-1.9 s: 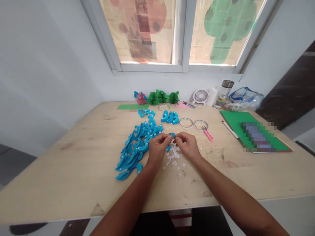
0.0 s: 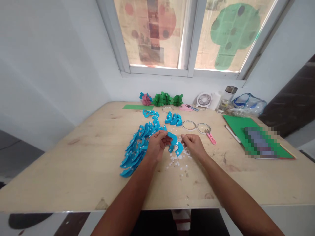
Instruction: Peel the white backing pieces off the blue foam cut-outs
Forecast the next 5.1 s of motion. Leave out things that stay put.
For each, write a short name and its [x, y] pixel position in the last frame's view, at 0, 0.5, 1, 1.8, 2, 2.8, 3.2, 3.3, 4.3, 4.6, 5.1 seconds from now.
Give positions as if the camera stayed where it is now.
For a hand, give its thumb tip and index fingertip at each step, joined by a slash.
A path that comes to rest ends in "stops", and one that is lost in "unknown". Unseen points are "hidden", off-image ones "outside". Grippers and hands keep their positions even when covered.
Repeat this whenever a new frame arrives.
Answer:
blue wavy foam cut-out: [175, 142] [177, 140] [178, 138] [176, 135] [175, 136] [178, 135] [178, 135] [178, 135] [178, 134] [179, 135] [175, 136]
left hand: [168, 133]/[167, 135] [172, 133]/[172, 135] [166, 129]/[171, 131] [177, 138]/[176, 139] [175, 138]/[175, 140] [178, 140]/[179, 142] [177, 140]/[178, 142] [178, 140]/[178, 142] [178, 140]/[180, 138] [178, 140]/[181, 139] [175, 137]/[175, 139]
right hand: [182, 136]/[182, 145] [176, 142]/[179, 147] [178, 139]/[179, 144] [179, 140]/[177, 142] [181, 138]/[180, 139] [180, 141]/[180, 143] [180, 141]/[179, 142] [180, 141]/[179, 142] [179, 141]/[179, 142] [179, 141]/[179, 143] [182, 140]/[182, 141]

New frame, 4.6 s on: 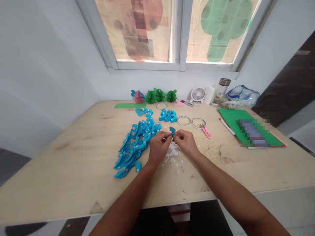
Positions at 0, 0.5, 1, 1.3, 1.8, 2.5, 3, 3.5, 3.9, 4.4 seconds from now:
left hand: [172, 137]/[174, 136] [169, 135]/[168, 136] [168, 134]/[167, 136] [170, 135]/[170, 138] [172, 138]/[173, 140] stops

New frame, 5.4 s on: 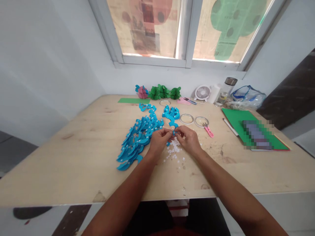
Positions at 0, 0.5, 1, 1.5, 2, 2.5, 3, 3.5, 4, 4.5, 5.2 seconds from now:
right hand: [177, 134]/[174, 134] [177, 134]/[176, 135] [176, 133]/[176, 135] [176, 132]/[176, 135] [177, 134]/[177, 135] [177, 133]/[177, 135] [183, 131]/[184, 135] [179, 129]/[178, 134] [177, 130]/[178, 137] [180, 128]/[178, 134] [178, 131]/[176, 134]

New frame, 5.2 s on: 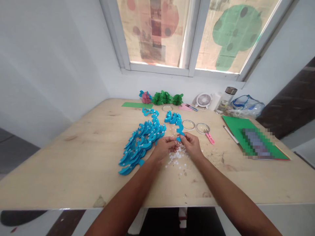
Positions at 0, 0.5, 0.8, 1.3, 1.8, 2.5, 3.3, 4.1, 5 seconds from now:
blue wavy foam cut-out: [171, 148] [171, 148] [171, 148] [171, 148] [170, 147] [176, 140] [175, 130] [180, 137] [177, 136]
left hand: [179, 142]/[178, 143] [178, 141]/[178, 141] [175, 138]/[178, 138] [170, 140]/[172, 141] [167, 145]/[168, 145] [171, 139]/[173, 140] [176, 138]/[173, 135] [176, 136]/[175, 139] [174, 135]/[172, 137]

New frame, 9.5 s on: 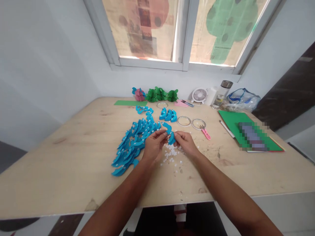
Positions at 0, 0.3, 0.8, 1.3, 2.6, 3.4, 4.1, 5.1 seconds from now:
left hand: [168, 133]/[166, 132] [168, 133]/[166, 131] [168, 133]/[166, 130] [167, 133]/[166, 130] [169, 134]/[167, 131] [172, 136]/[172, 134] [168, 133]/[168, 135] [175, 138]/[172, 129]

